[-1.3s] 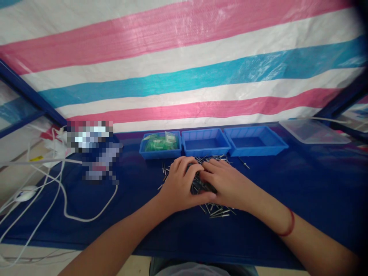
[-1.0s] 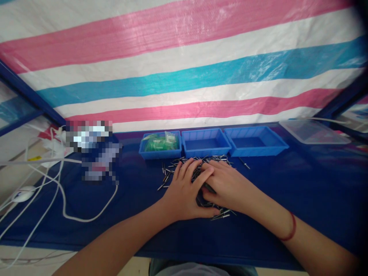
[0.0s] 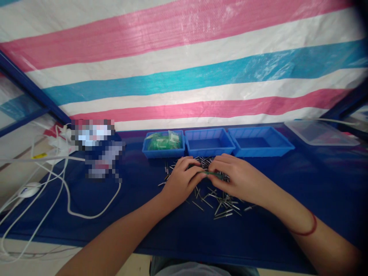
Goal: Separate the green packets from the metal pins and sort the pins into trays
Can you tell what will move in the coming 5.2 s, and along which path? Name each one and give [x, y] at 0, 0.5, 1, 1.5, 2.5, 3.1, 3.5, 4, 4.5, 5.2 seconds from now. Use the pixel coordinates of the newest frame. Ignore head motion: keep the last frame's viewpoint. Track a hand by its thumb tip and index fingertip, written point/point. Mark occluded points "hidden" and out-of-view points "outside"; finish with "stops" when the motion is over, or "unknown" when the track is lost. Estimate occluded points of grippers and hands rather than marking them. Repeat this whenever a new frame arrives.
green plastic packet: [214, 176] [203, 163] [204, 159] [201, 160] [164, 140] stops
green plastic packet: [196, 170] [196, 170] [196, 170] [196, 170] [196, 170] [191, 167] [196, 170] [199, 161] [198, 158] [199, 158]
left hand: [205, 175]/[206, 172] [197, 165]/[197, 166] [196, 163]/[196, 160] [192, 158]/[195, 158] [166, 143]/[169, 135] [187, 169]/[190, 168] [192, 175]/[194, 169] [191, 165]/[192, 164] [188, 158]/[190, 160] [187, 159]/[190, 152]
right hand: [212, 175]/[212, 178] [211, 165]/[209, 167] [213, 159]/[210, 163] [213, 159]/[205, 156] [208, 170]/[204, 167] [194, 174]/[195, 173] [203, 167]/[201, 170] [209, 157]/[210, 158] [208, 158]/[206, 165] [212, 155]/[207, 156]

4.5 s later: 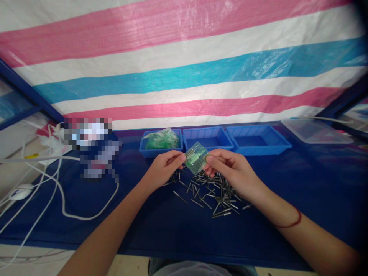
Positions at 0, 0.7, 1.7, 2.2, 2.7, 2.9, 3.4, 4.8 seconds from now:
green plastic packet: [196, 158] [198, 158] [143, 135] [152, 142] [151, 142] [151, 143] [152, 140] [152, 140]
pile of metal pins: [209, 189] [209, 189] [209, 189] [209, 189] [209, 189] [209, 189] [209, 189] [207, 179]
left hand: [186, 158]/[188, 159] [185, 158]/[188, 152] [144, 141]/[144, 135] [158, 143]/[150, 130] [154, 141]/[152, 137] [154, 142]/[152, 139] [186, 195]/[182, 171] [208, 205]/[201, 165]
right hand: [207, 158]/[204, 164] [210, 154]/[205, 155] [212, 158]/[208, 158] [212, 159]/[207, 159] [211, 159]/[207, 160] [210, 160]/[206, 162] [229, 195]/[229, 160] [219, 217]/[207, 176]

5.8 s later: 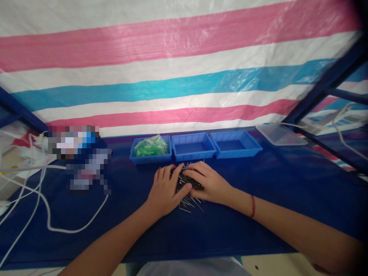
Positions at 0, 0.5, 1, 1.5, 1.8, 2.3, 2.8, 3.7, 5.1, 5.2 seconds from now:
metal pin: hidden [179, 218] [179, 218] [179, 218] [179, 218] [179, 218] [165, 208] [184, 166] [192, 153] [194, 146]
left hand: [189, 187]/[184, 167] [196, 218]/[191, 175] [191, 204]/[191, 174] [162, 161]/[165, 156] [163, 162]/[166, 156] [172, 184]/[173, 182] [166, 211]/[161, 215] [182, 173]/[182, 178] [181, 174]/[182, 168] [179, 176]/[181, 175]
right hand: [191, 189]/[184, 178] [198, 161]/[192, 151] [200, 160]/[192, 154] [211, 159]/[206, 156] [214, 158]/[209, 147] [218, 157]/[219, 151] [213, 187]/[222, 191] [191, 166]/[185, 166] [197, 159]/[193, 158] [199, 152]/[197, 148]

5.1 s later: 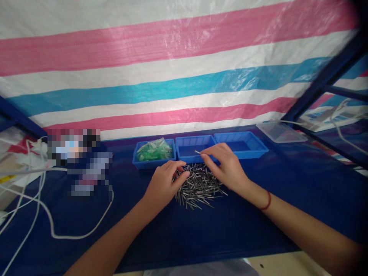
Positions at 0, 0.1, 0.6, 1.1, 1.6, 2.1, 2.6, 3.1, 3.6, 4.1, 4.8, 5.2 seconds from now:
metal pin: hidden hidden hidden [193, 172] [194, 172] [194, 168] [207, 150] stops
left hand: [187, 174]/[187, 169] [185, 177]/[187, 175] [190, 185]/[188, 183] [191, 175]/[190, 176] [193, 177]/[195, 175] [192, 175]/[191, 171] [203, 211]/[203, 196] [201, 196]/[196, 196] [192, 185]/[189, 183] [203, 211]/[199, 206] [204, 213]/[199, 204] [201, 207]/[195, 205]
right hand: [203, 158]/[198, 158] [204, 151]/[201, 148] [198, 174]/[192, 170] [198, 173]/[197, 173] [198, 174]/[196, 173] [202, 170]/[199, 169] [205, 161]/[203, 155] [203, 169]/[199, 167] [198, 179]/[199, 182] stops

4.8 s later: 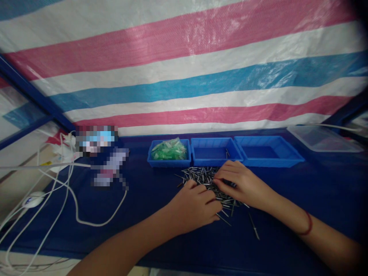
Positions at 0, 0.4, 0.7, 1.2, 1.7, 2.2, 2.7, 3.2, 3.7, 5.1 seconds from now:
metal pin: hidden hidden hidden [213, 183] [212, 183] [213, 182] [212, 175] [226, 153] stops
left hand: [219, 220]/[214, 210] [216, 213]/[210, 210] [217, 203]/[213, 201] [213, 184]/[208, 186] [215, 184]/[209, 187] [216, 190]/[213, 192] [210, 184]/[208, 181] [222, 216]/[221, 206] [219, 208]/[215, 205] [219, 212]/[214, 204]
right hand: [216, 181]/[217, 185] [216, 182]/[216, 185] [217, 181]/[217, 185] [218, 185]/[215, 185] [216, 186]/[212, 186] [217, 185]/[215, 185] [221, 175]/[216, 174] [224, 163]/[220, 156] [220, 176]/[215, 176] [216, 180]/[213, 182]

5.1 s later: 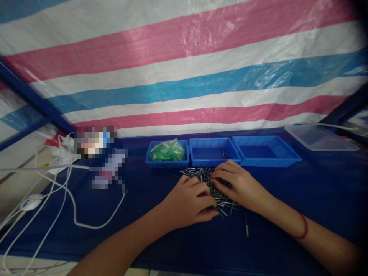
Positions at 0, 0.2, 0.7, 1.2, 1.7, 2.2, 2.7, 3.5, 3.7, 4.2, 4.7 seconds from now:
metal pin: hidden hidden hidden [208, 182] [209, 182] [210, 181] [214, 176] hidden hidden hidden hidden
metal pin: hidden hidden hidden hidden hidden hidden [195, 177] [203, 182] [208, 182] stops
left hand: [217, 213]/[212, 205] [218, 221]/[215, 211] [214, 203]/[211, 201] [209, 185]/[208, 185] [211, 188]/[211, 188] [211, 187]/[210, 186] [194, 179]/[196, 181] [199, 183]/[199, 186] [207, 183]/[206, 188] [211, 187]/[208, 189] [210, 187]/[207, 188]
right hand: [214, 180]/[212, 182] [213, 181]/[210, 181] [215, 182]/[211, 185] [213, 186]/[209, 185] [214, 184]/[210, 184] [214, 183]/[214, 186] [216, 178]/[213, 178] [208, 192]/[206, 184] [212, 186]/[210, 188] [213, 183]/[213, 185] [214, 184]/[210, 185]

